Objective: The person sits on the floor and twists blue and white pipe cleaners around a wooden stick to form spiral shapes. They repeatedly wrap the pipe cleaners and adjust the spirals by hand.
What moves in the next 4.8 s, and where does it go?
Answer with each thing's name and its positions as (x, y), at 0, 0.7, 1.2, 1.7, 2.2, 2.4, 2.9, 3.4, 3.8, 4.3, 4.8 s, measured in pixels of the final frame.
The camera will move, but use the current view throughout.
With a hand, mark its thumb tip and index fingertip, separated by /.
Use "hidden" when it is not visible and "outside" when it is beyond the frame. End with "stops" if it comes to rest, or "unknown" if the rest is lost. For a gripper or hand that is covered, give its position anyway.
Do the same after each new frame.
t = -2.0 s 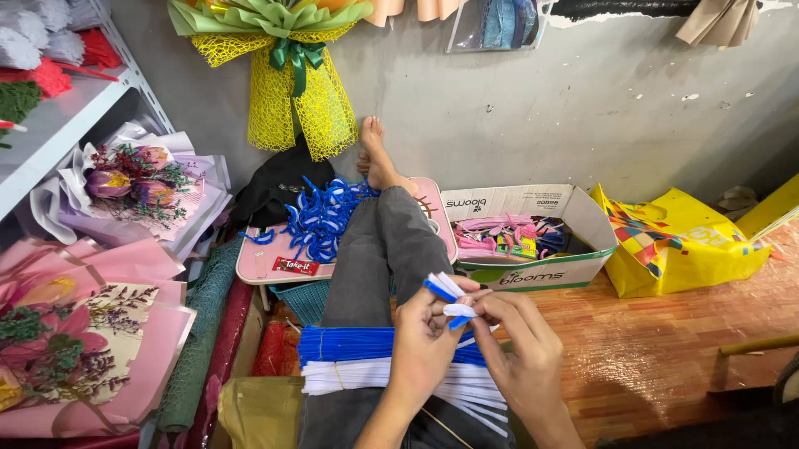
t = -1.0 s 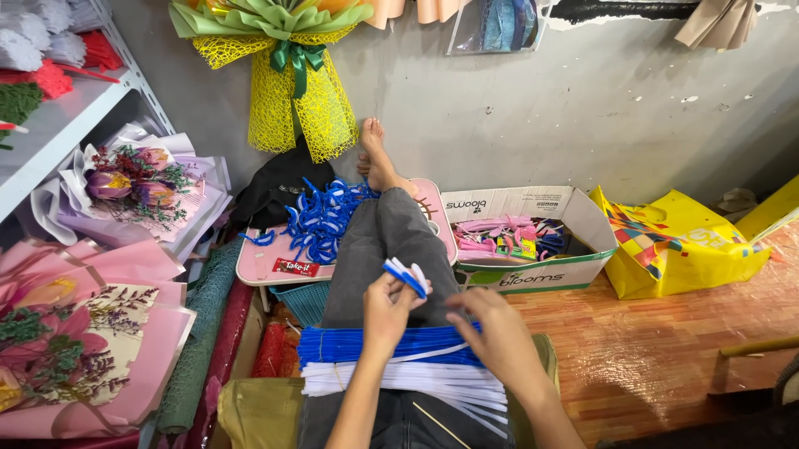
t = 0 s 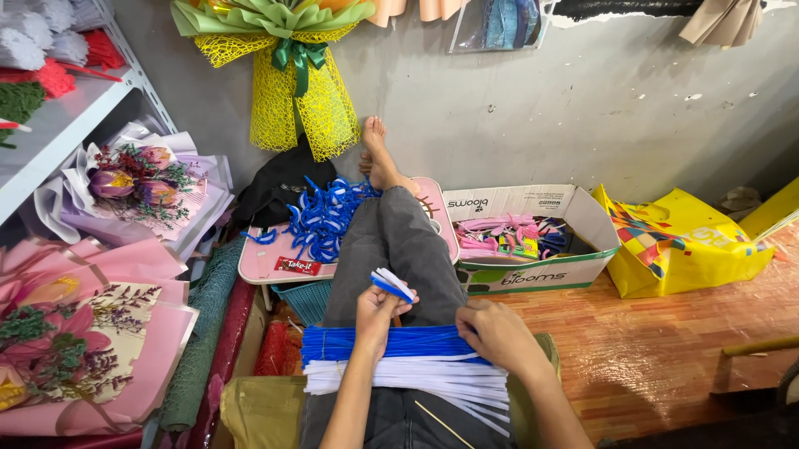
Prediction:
folded blue and white pipe cleaner bunch: (393, 286) (397, 291) (450, 327) (451, 320) (446, 311) (448, 309) (456, 308) (411, 278) (400, 284) (407, 293) (405, 292)
long blue pipe cleaner: hidden (471, 324) (459, 363) (461, 345) (471, 322) (474, 330) (474, 330) (441, 299) (432, 307) (437, 313) (437, 312)
left hand: (401, 286)/(407, 282) (402, 293)/(410, 293) (456, 344)/(463, 343) (462, 338)/(465, 342) (453, 315)/(463, 324) (455, 313)/(467, 318) (465, 330)/(476, 319) (421, 275)/(440, 284) (406, 281)/(419, 302) (415, 289)/(424, 310) (412, 290)/(422, 311)
right hand: (461, 329)/(466, 332) (478, 320)/(465, 316) (491, 349)/(479, 351) (480, 341)/(467, 342) (477, 332)/(463, 332) (461, 340)/(468, 328) (460, 330)/(469, 333) (482, 315)/(461, 296) (489, 305)/(483, 307) (493, 301)/(484, 300) (494, 301)/(486, 300)

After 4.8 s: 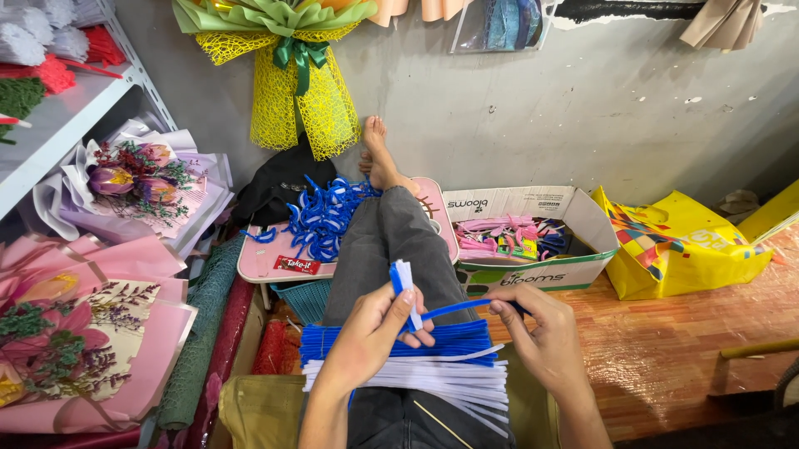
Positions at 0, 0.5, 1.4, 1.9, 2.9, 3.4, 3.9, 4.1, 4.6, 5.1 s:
folded blue and white pipe cleaner bunch: (406, 293) (327, 273) (309, 282) (308, 282) (293, 266) (331, 237) (321, 246) (319, 243) (416, 271) (422, 276)
long blue pipe cleaner: (437, 313) (393, 299) (394, 311) (394, 309) (376, 315) (411, 305) (391, 311) (405, 305) (503, 353) (513, 364)
left hand: (412, 291)/(422, 312) (319, 274)/(355, 283) (307, 287)/(342, 293) (307, 287)/(342, 293) (290, 260)/(318, 273) (359, 258)/(384, 265) (345, 255)/(368, 263) (346, 252)/(377, 245) (443, 290)/(471, 278) (453, 297)/(468, 287)
right hand: (494, 302)/(486, 302) (450, 337)/(440, 338) (426, 349)/(408, 349) (419, 348)/(405, 348) (441, 350)/(450, 373) (454, 335)/(468, 362) (435, 358)/(445, 380) (456, 371)/(448, 383) (453, 321)/(447, 303) (476, 336)/(461, 321)

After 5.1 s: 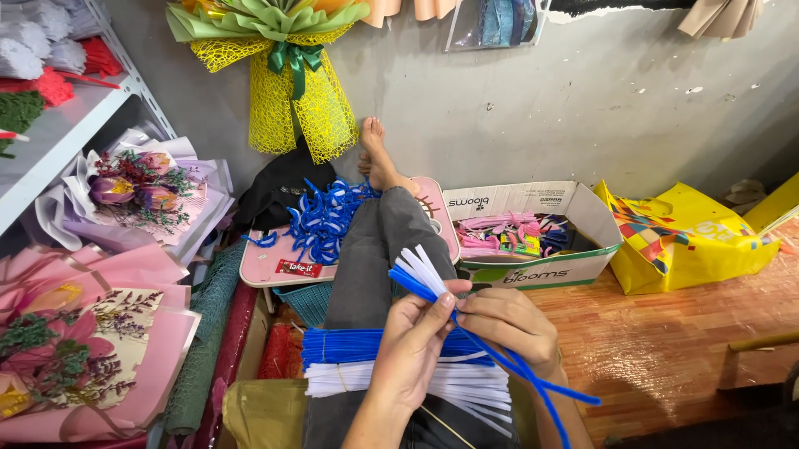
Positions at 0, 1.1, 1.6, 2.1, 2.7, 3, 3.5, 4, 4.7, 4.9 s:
folded blue and white pipe cleaner bunch: (419, 276) (424, 281) (410, 292) (403, 322) (474, 313) (402, 280) (381, 277) (354, 269) (393, 274) (401, 274)
long blue pipe cleaner: (512, 362) (519, 369) (509, 370) (513, 326) (467, 285) (481, 263) (440, 275) (428, 272) (455, 295) (451, 329)
left hand: (450, 296)/(466, 286) (456, 298)/(465, 290) (435, 301)/(436, 290) (448, 310)/(446, 315) (444, 310)/(463, 295) (432, 284)/(427, 273) (417, 283)/(414, 275) (387, 274)/(382, 267) (422, 285)/(422, 284) (428, 287)/(428, 294)
right hand: (473, 335)/(459, 320) (473, 331)/(464, 323) (451, 333)/(451, 324) (458, 314)/(475, 313) (464, 313)/(460, 285) (450, 294)/(467, 259) (457, 285)/(488, 240) (471, 277)/(468, 247) (447, 312)/(433, 310) (445, 321)/(436, 313)

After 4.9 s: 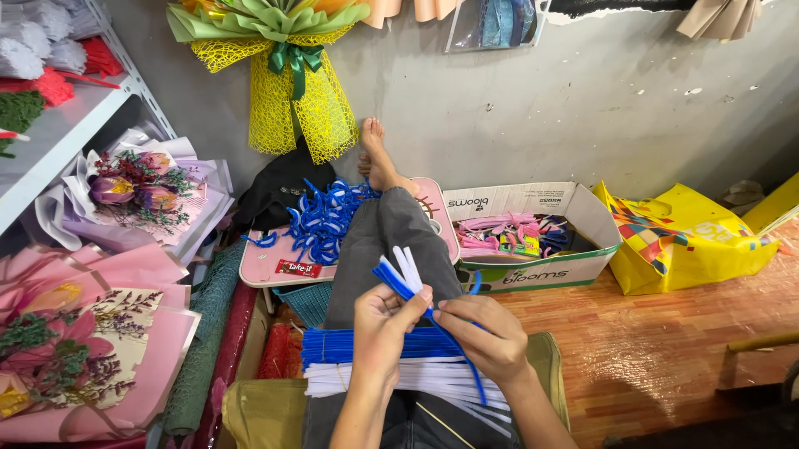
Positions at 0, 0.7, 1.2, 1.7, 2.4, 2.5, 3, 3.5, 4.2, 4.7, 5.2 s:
folded blue and white pipe cleaner bunch: (402, 276) (402, 279) (407, 312) (456, 253) (457, 264) (477, 270) (456, 267) (426, 261) (441, 270) (488, 275) (481, 272)
long blue pipe cleaner: (452, 331) (462, 342) (442, 317) (456, 291) (429, 303) (442, 311) (425, 295) (414, 295) (443, 300) (456, 308) (449, 301)
left hand: (429, 289)/(429, 295) (434, 289)/(430, 280) (446, 309)/(445, 314) (447, 314)/(454, 277) (458, 292)/(457, 298) (466, 300)/(463, 303) (451, 289)/(453, 289) (428, 281)/(439, 287) (446, 288)/(456, 293) (472, 297)/(470, 309) (461, 292)/(461, 301)
right hand: (446, 322)/(436, 315) (445, 314)/(447, 306) (444, 311)/(446, 312) (470, 291)/(467, 272) (465, 291)/(467, 274) (469, 287)/(483, 278) (481, 282)/(479, 285) (476, 293)/(473, 296) (486, 294)/(484, 299) (497, 293)/(499, 261) (500, 285)/(499, 257)

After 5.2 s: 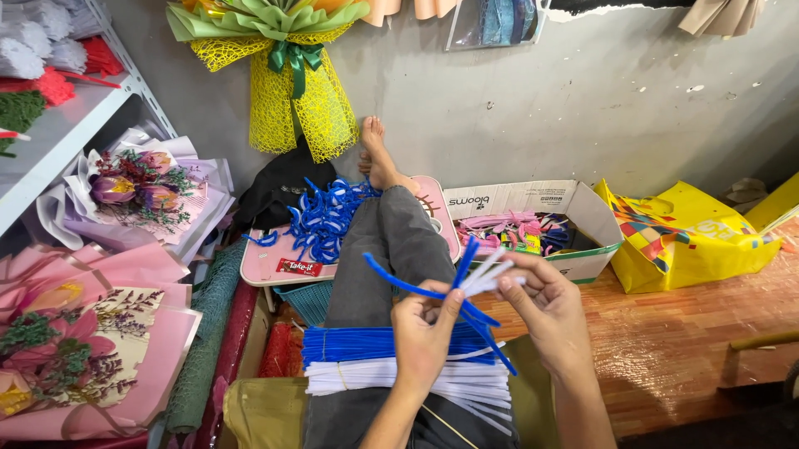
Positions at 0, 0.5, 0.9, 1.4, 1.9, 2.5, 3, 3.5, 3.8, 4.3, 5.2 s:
folded blue and white pipe cleaner bunch: (481, 271) (393, 243) (402, 243) (446, 285) (465, 309) (466, 311) (451, 300) (387, 260) hidden hidden hidden
long blue pipe cleaner: (449, 299) (369, 273) (363, 268) (439, 258) (495, 280) (501, 284) (476, 279) (414, 265) (429, 285) (440, 286) (466, 292)
thin wooden stick: (448, 425) (448, 425) (418, 419) (503, 305) (556, 248) (564, 241) (547, 241) hidden hidden hidden hidden
left hand: (461, 290)/(461, 300) (370, 267)/(371, 262) (374, 265)/(380, 261) (424, 280)/(428, 280) (453, 302)/(454, 297) (456, 305)/(456, 299) (441, 291)/(438, 290) (391, 243)/(390, 253) (416, 265)/(425, 273) (428, 255)/(424, 275) (457, 284)/(447, 289)
right hand: (500, 284)/(499, 255) (448, 406)/(447, 393) (437, 427)/(432, 412) (522, 318)/(510, 331) (562, 272)/(559, 260) (561, 268)/(551, 256) (558, 262)/(556, 255) (470, 295)/(461, 296) (472, 387)/(464, 378) (469, 359)/(470, 360) (523, 320)/(496, 306)

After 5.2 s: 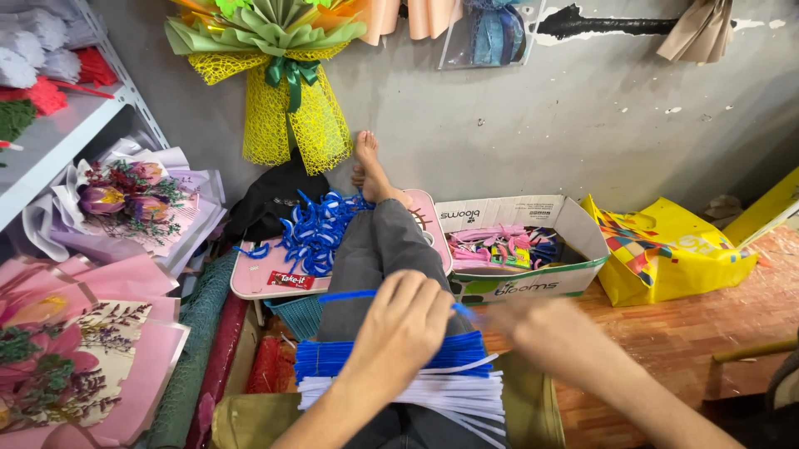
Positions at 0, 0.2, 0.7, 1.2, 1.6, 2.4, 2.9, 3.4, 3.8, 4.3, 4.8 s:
folded blue and white pipe cleaner bunch: hidden hidden (452, 338) (447, 327) (457, 339) (432, 288) (443, 307) (454, 325) (474, 335) (482, 341) (478, 330)
long blue pipe cleaner: (459, 308) (474, 339) (484, 305) (470, 295) (475, 297) (405, 281) (463, 296) (472, 321) (457, 312) (461, 324) (463, 313)
thin wooden stick: hidden hidden (524, 284) (519, 287) (515, 289) (477, 291) (456, 292) (469, 325) (457, 312) (474, 323) (511, 303)
left hand: (451, 300)/(441, 305) (455, 325)/(460, 328) (474, 335)/(465, 333) (466, 321)/(456, 318) (476, 324)/(464, 321) (464, 312)/(463, 323) (460, 302)/(451, 302) (455, 311)/(466, 316) (456, 316)/(457, 316) (470, 327)/(467, 333) (462, 317)/(465, 322)
right hand: (514, 335)/(488, 322) (499, 358)/(505, 369) (521, 288)/(522, 300) (498, 289)/(500, 294) (501, 290)/(505, 301) (491, 337)/(503, 336) (486, 305)/(491, 308) (498, 314)/(503, 317) (480, 314)/(484, 312) (499, 313)/(499, 322) (558, 295)/(538, 299)

